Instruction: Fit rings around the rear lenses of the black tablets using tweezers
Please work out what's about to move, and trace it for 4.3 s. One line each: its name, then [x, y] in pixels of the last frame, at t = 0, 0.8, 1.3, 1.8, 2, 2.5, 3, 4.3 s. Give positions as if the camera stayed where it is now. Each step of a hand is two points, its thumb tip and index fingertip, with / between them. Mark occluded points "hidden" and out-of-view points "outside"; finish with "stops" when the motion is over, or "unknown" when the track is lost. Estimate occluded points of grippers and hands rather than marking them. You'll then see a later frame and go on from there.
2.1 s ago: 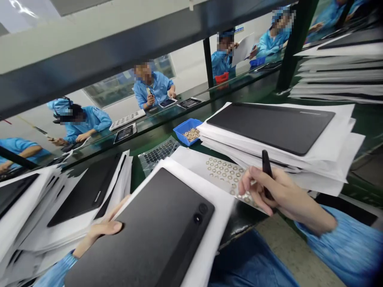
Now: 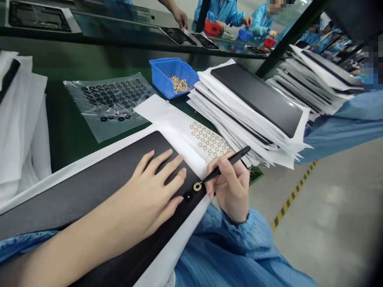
black tweezers: [226, 165] [227, 164] [228, 164] [228, 164] [231, 164] [242, 166] [249, 173] [145, 48]
black tablet on white liner: [96, 211] [119, 192] [125, 189] [128, 186] [128, 186] [126, 190] [127, 188] [107, 219]
small gold ring: [197, 187] [199, 186] [200, 185] [200, 184] [200, 183] [200, 181] [207, 180] hidden
left hand: [181, 192]/[187, 176] [178, 191]/[190, 185] [172, 193]/[190, 182] [173, 193]/[189, 182] [170, 195]/[192, 184] [168, 199]/[202, 188] [169, 200]/[197, 191] [135, 168]/[146, 152]
right hand: [223, 158]/[223, 170] [222, 162]/[221, 169] [221, 162]/[221, 168] [220, 163]/[221, 167] [221, 166]/[221, 168] [232, 168]/[230, 164] [223, 175]/[230, 170] [142, 48]/[143, 55]

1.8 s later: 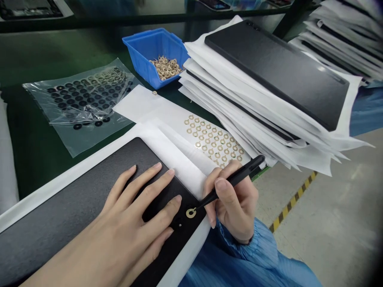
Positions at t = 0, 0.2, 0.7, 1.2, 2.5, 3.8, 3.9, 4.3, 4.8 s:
black tweezers: [231, 182] [235, 182] [251, 188] [262, 200] [92, 12] [69, 116] [69, 116] [83, 106] [128, 125]
black tablet on white liner: [99, 219] [100, 217] [98, 222] [94, 226] outside hidden hidden hidden hidden
small black lens ring: hidden hidden hidden hidden hidden hidden hidden [80, 124] [133, 171]
clear plastic sheet of black rings: [83, 102] [83, 102] [83, 102] [83, 102] [83, 102] [77, 96] [76, 96] [83, 102] [73, 105]
left hand: [159, 218]/[180, 201] [157, 220]/[185, 204] [155, 226]/[197, 210] [155, 228]/[191, 213] [102, 198]/[119, 171] unknown
right hand: [219, 179]/[220, 185] [220, 184]/[220, 188] [236, 189]/[232, 185] [224, 199]/[233, 195] [87, 13]/[91, 25] [66, 127]/[85, 132] [68, 127]/[87, 132] [66, 116]/[87, 124] [141, 168]/[144, 173]

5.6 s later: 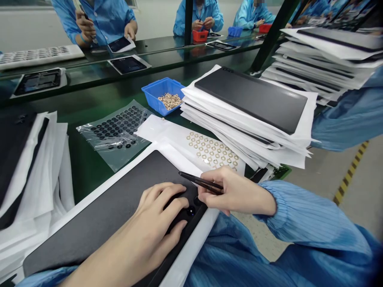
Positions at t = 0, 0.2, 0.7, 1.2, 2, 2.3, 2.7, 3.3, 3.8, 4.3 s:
black tweezers: [202, 183] [199, 189] [245, 198] [245, 207] [244, 205] [242, 202] [244, 206] [233, 197] [237, 195] [244, 168]
black tablet on white liner: [120, 223] [119, 222] [116, 222] [116, 222] [116, 223] [113, 227] [113, 226] [124, 226] [134, 225] [110, 258]
left hand: [178, 218]/[191, 210] [179, 218]/[194, 204] [177, 213]/[199, 198] [178, 216]/[198, 200] stops
right hand: [206, 200]/[206, 203] [203, 199]/[212, 199] [217, 195]/[212, 198] [209, 199]/[212, 206] [208, 195]/[210, 202] [210, 196]/[214, 203] [208, 202]/[212, 208] [213, 196]/[218, 205] [217, 193]/[219, 195] [216, 167]/[219, 172]

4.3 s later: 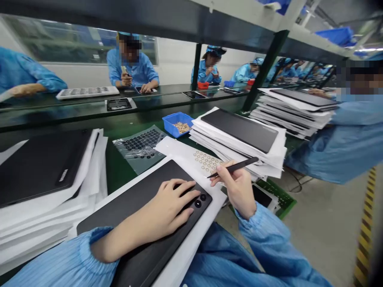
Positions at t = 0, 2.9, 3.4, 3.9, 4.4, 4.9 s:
black tweezers: [233, 167] [207, 134] [209, 146] [214, 148] [226, 174] [226, 176]
black tablet on white liner: [147, 219] [31, 171] [40, 167] stops
black tablet on white liner: hidden [156, 222] [160, 215] [153, 227] [148, 214] [145, 212]
small gold ring: hidden hidden hidden [199, 163] [206, 190] [206, 189]
left hand: [192, 208]/[203, 196] [70, 140]/[58, 141] [196, 163]/[196, 163] [195, 163]/[194, 165] [190, 203]/[203, 197] [187, 204]/[204, 198]
right hand: [216, 166]/[219, 172] [196, 128]/[195, 147] [198, 147]/[202, 150] [203, 148]/[206, 154] [217, 170]/[217, 180] [217, 174]/[217, 181]

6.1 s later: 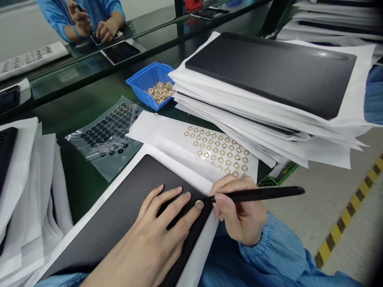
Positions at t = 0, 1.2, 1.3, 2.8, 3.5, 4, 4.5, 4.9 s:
black tweezers: [256, 195] [270, 187] [271, 132] [120, 128] [113, 137] [116, 138] [116, 140] [110, 124]
black tablet on white liner: [129, 223] [129, 229] [132, 234] [144, 227] stops
small gold ring: [199, 204] [205, 214] [194, 174] hidden hidden hidden hidden hidden
clear plastic sheet of black rings: [105, 136] [105, 136] [105, 136] [104, 138] [103, 125] [105, 127] [104, 128] [100, 139]
left hand: [175, 225]/[205, 208] [179, 218]/[192, 199] [180, 220]/[192, 199] [91, 155]/[99, 157] [105, 146]/[113, 145] [105, 145]/[112, 145] [106, 144]/[111, 143] [97, 155]/[88, 150]
right hand: [214, 194]/[219, 195] [237, 193]/[234, 197] [213, 145]/[214, 150] [110, 135]/[113, 131] [102, 146]/[102, 141] [109, 148]/[111, 143] [109, 144]/[109, 140] [103, 140]/[107, 138]

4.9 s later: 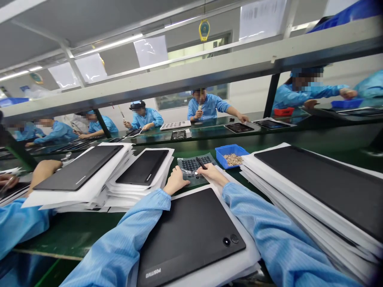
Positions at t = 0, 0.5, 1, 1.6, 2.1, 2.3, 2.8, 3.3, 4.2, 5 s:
black tweezers: [202, 164] [239, 205] [249, 224] [246, 229] [278, 232] [269, 234] [264, 235] [216, 168] [200, 171] [215, 181]
black tablet on white liner: [187, 233] [182, 242] [185, 235] [183, 233] [184, 234] [184, 234] [184, 235] [187, 236] [195, 235] [190, 237]
small black lens ring: hidden [224, 219] [233, 234] stops
left hand: [188, 174]/[185, 170] [206, 210]/[212, 210] [207, 222]/[219, 224] [208, 222]/[220, 223] [208, 221]/[219, 223] [207, 221]/[219, 223] [203, 223]/[227, 231] [210, 235]/[234, 240] [210, 236]/[229, 233] [195, 192]/[195, 190]
right hand: [195, 169]/[196, 169] [226, 214]/[227, 218] [236, 235]/[238, 242] [240, 240]/[244, 247] [264, 219]/[249, 232] [247, 223]/[245, 234] [247, 232]/[245, 235] [205, 171]/[210, 173] [197, 175]/[198, 176] [208, 186]/[220, 191]

